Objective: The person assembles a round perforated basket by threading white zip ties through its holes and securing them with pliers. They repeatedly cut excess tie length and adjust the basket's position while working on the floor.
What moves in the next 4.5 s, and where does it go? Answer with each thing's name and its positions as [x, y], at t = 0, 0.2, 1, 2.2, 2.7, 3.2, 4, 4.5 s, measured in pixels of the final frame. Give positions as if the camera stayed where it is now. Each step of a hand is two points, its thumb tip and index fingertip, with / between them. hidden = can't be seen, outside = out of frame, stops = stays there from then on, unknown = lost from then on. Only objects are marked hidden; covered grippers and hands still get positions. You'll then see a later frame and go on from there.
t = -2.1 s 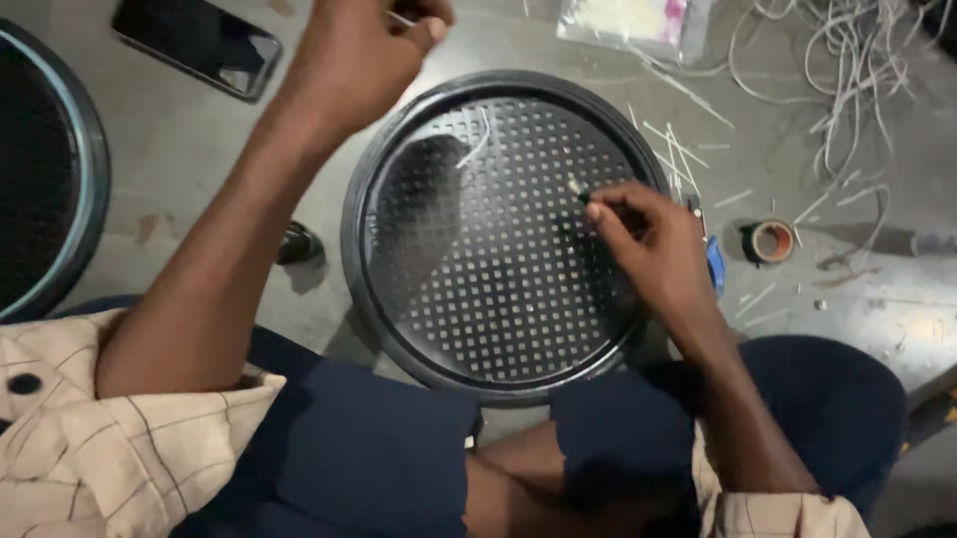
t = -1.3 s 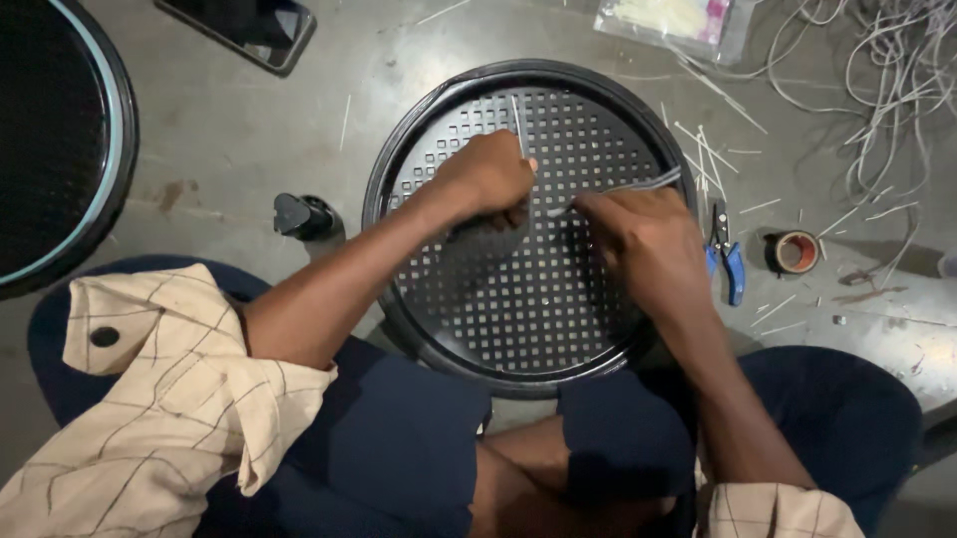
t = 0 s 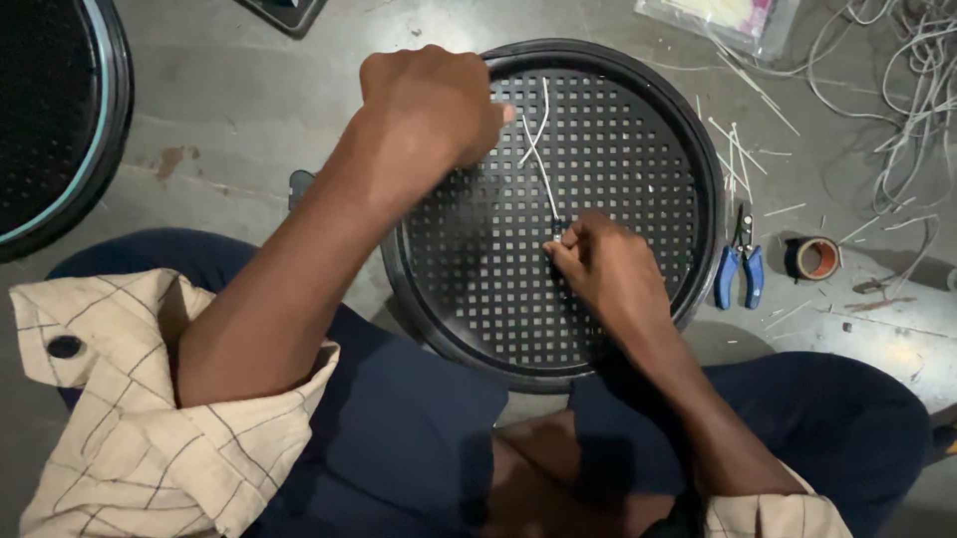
round black perforated basket: [552, 214] [547, 222] [568, 229] [554, 221] [569, 114] [601, 93] [607, 175] [580, 157]
left hand: [507, 111]/[460, 114] [504, 119]/[450, 122] [510, 114]/[458, 103] [537, 55]/[514, 18] outside [377, 70]/[359, 43] [450, 115]/[439, 101] [424, 163]/[413, 161]
right hand: [550, 246]/[575, 246] [577, 229]/[603, 233] [755, 147]/[760, 139] [861, 150]/[846, 129] [862, 174]/[833, 167] [787, 142]/[770, 134] [766, 53]/[762, 55] [793, 22]/[773, 35]

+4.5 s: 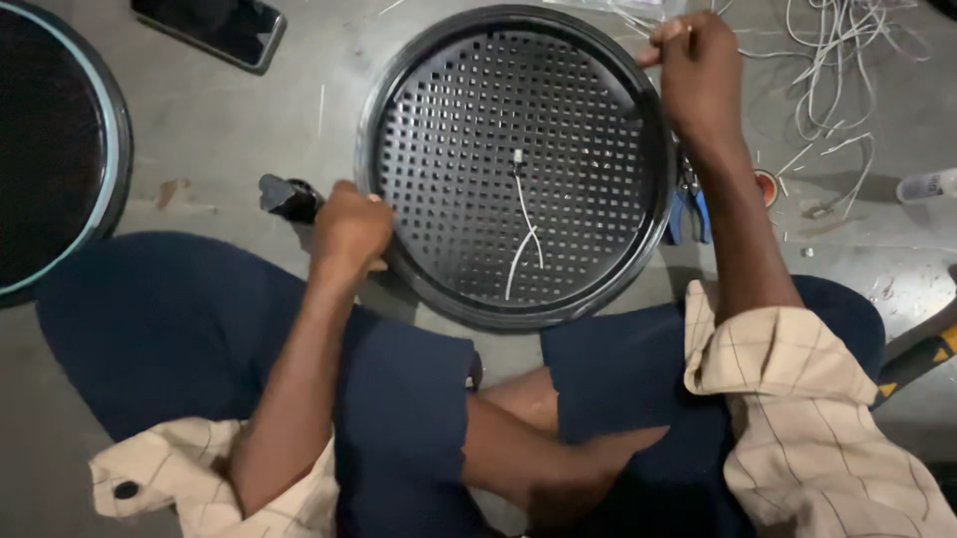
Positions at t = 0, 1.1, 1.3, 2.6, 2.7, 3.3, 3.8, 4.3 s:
round black perforated basket: [517, 167] [527, 196] [527, 196] [532, 190] [531, 188] [528, 164] stops
short white cable with connector: [526, 211] [534, 247] [535, 240] [548, 220] stops
white zip tie: hidden [601, 136] [583, 155] [567, 195] [567, 195] [579, 174] stops
left hand: [378, 198]/[369, 199] [522, 193]/[513, 177] [521, 186]/[514, 169] [414, 81]/[386, 101] [394, 62]/[389, 92] [388, 84]/[417, 106] [430, 88]/[463, 106] [426, 87]/[464, 106]
right hand: [673, 16]/[662, 30] [625, 155]/[617, 146] [621, 149]/[611, 141] [593, 195]/[595, 188] [594, 197]/[596, 193] [606, 189]/[603, 179] [607, 187]/[604, 188] [611, 185]/[604, 189]

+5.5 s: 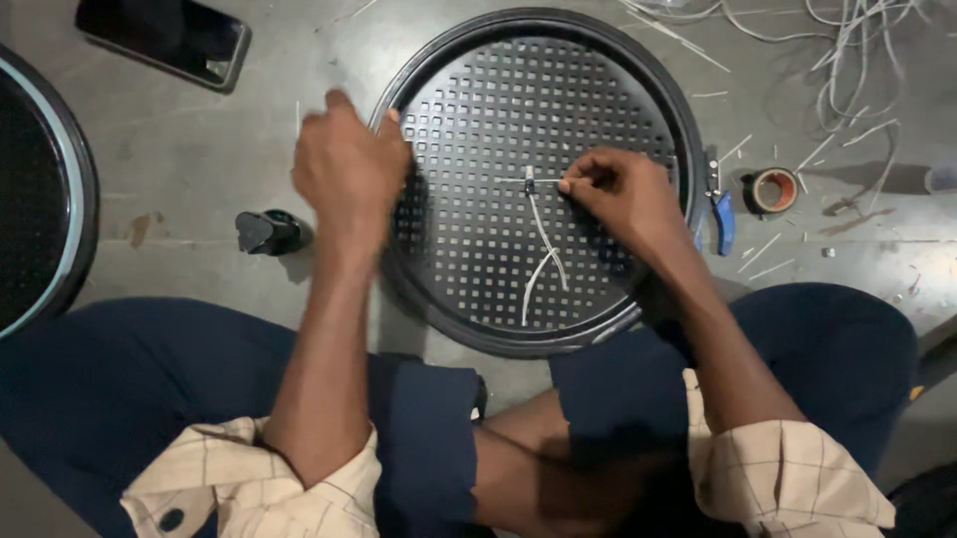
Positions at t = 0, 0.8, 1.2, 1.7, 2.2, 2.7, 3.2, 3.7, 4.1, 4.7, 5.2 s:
white zip tie: [535, 181] [544, 184] [546, 163] [545, 171] [542, 174] [540, 169] [536, 181] [533, 179] stops
left hand: [404, 118]/[362, 117] [515, 159]/[511, 151] [531, 162]/[530, 148] [525, 168]/[532, 153] [526, 164]/[533, 155] [536, 171]/[533, 145] [534, 203]/[517, 163] [519, 196]/[525, 155] [533, 193]/[531, 160] [530, 190]/[525, 170] [527, 187]/[528, 165]
right hand: [569, 187]/[571, 180] [560, 180]/[561, 166] [554, 174]/[560, 159] [552, 172]/[561, 163] [551, 172]/[558, 163] [548, 177]/[544, 170] [547, 179]/[545, 175] [543, 180]/[541, 175] [543, 179]/[541, 172] [543, 176]/[543, 171] [551, 168]/[551, 165]

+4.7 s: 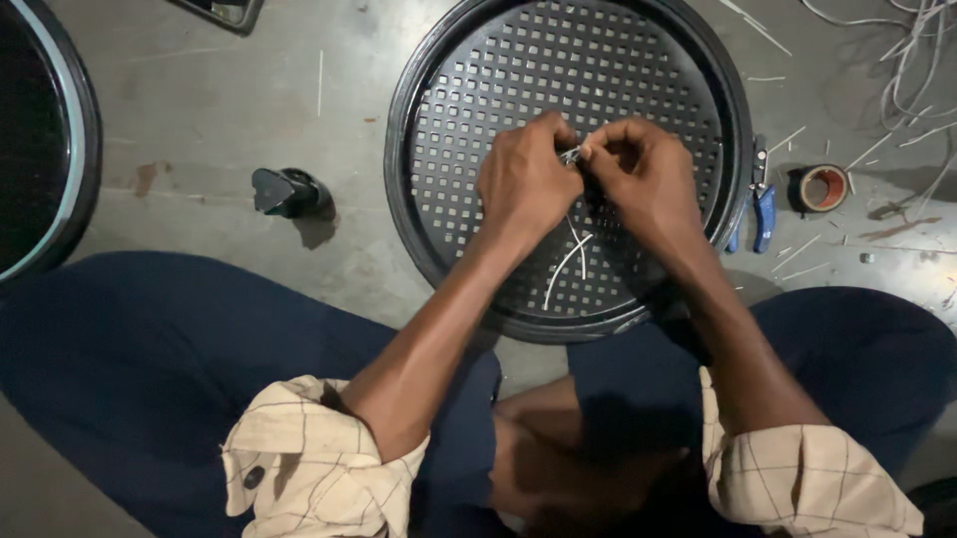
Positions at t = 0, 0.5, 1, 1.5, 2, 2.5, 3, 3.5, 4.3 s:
white zip tie: [571, 152] [573, 148] [568, 149] [586, 151] [586, 143] [579, 142] [580, 138] [589, 142] [577, 141]
left hand: [570, 165]/[568, 143] [568, 162]/[572, 138] [564, 160]/[573, 135] [571, 163]/[555, 159] [566, 162]/[558, 151] [562, 164]/[562, 162] [561, 171]/[564, 161] [567, 159]/[556, 161] [568, 157]/[556, 159]
right hand: [588, 152]/[588, 146] [597, 143]/[597, 140] [599, 140]/[598, 140] [592, 155]/[599, 152] [590, 152]/[577, 126] [594, 151]/[569, 126] [594, 146]/[565, 125] [587, 155]/[580, 128] [583, 137]/[584, 133]

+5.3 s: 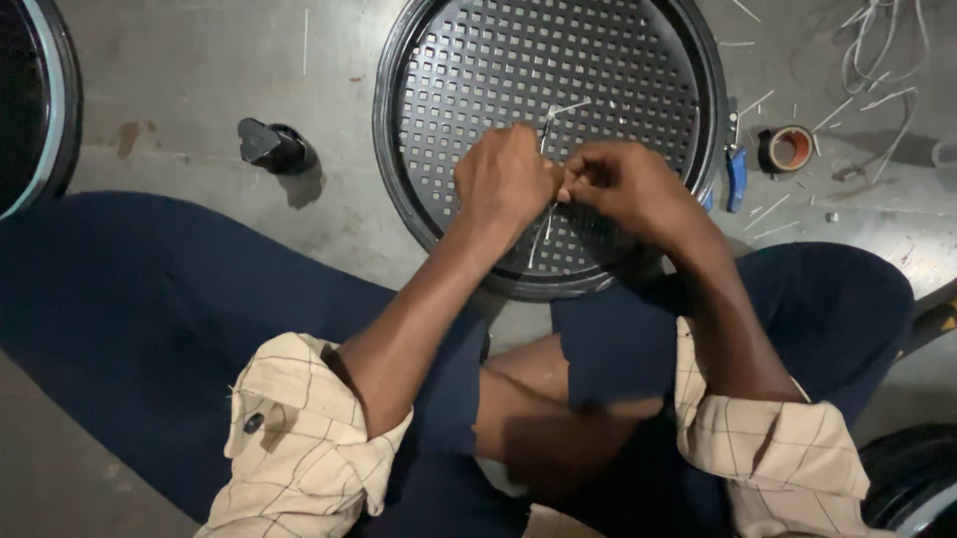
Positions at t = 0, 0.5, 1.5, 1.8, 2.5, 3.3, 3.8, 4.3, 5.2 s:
blue-handled cutting pliers: [734, 160] [721, 161] [740, 119] [729, 82] [699, 95] [564, 227] [577, 207] [590, 198] [567, 221]
left hand: [549, 165]/[529, 161] [542, 177]/[528, 169] [546, 237]/[526, 221] [528, 214]/[530, 215] [525, 212]/[526, 206] [525, 176]/[525, 168] [530, 211]/[515, 194] [526, 217]/[521, 209] [533, 194]/[535, 195]
right hand: [567, 192]/[566, 179] [715, 158]/[747, 161] [751, 127]/[775, 111] [752, 96]/[757, 75] [702, 101]/[683, 65] [589, 247]/[587, 217] [591, 225]/[596, 199] [588, 219]/[590, 197] [589, 248]/[584, 220]

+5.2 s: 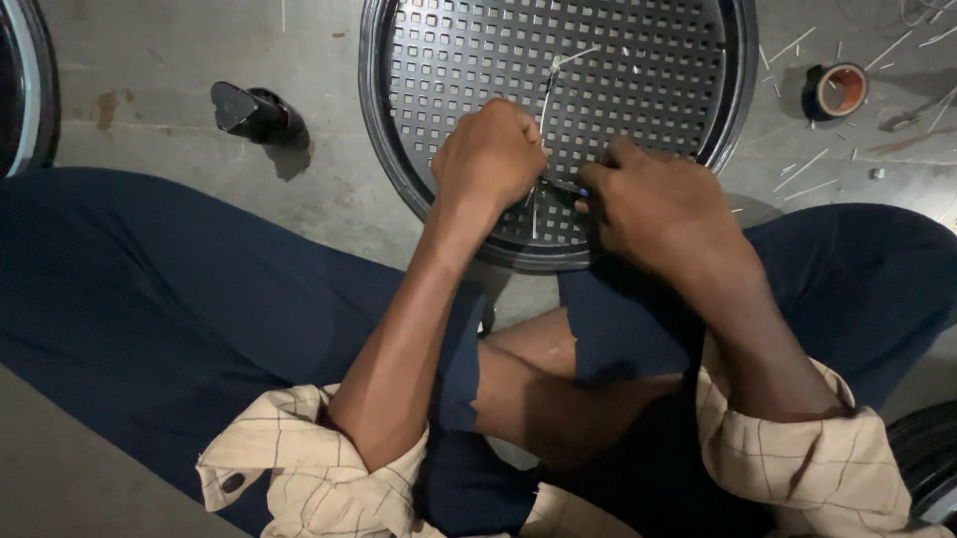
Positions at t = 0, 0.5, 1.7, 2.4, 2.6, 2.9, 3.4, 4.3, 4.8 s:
blue-handled cutting pliers: [576, 191] [573, 194] [576, 193] [570, 196] [568, 196] [588, 181] [637, 148] [664, 135] [617, 178]
left hand: [535, 150]/[537, 152] [531, 149]/[543, 156] [530, 151]/[542, 161] [542, 148]/[542, 151] [542, 146]/[542, 155] [553, 103]/[550, 86] [529, 137]/[529, 131] [576, 121]/[560, 97] [555, 197]/[547, 190]
right hand: [598, 212]/[592, 180] [595, 214]/[591, 185] [603, 205]/[580, 167] [606, 208]/[587, 178] [593, 204]/[588, 179] [599, 199]/[612, 166] [624, 166]/[635, 142] [651, 152]/[661, 130] [613, 195]/[615, 172]

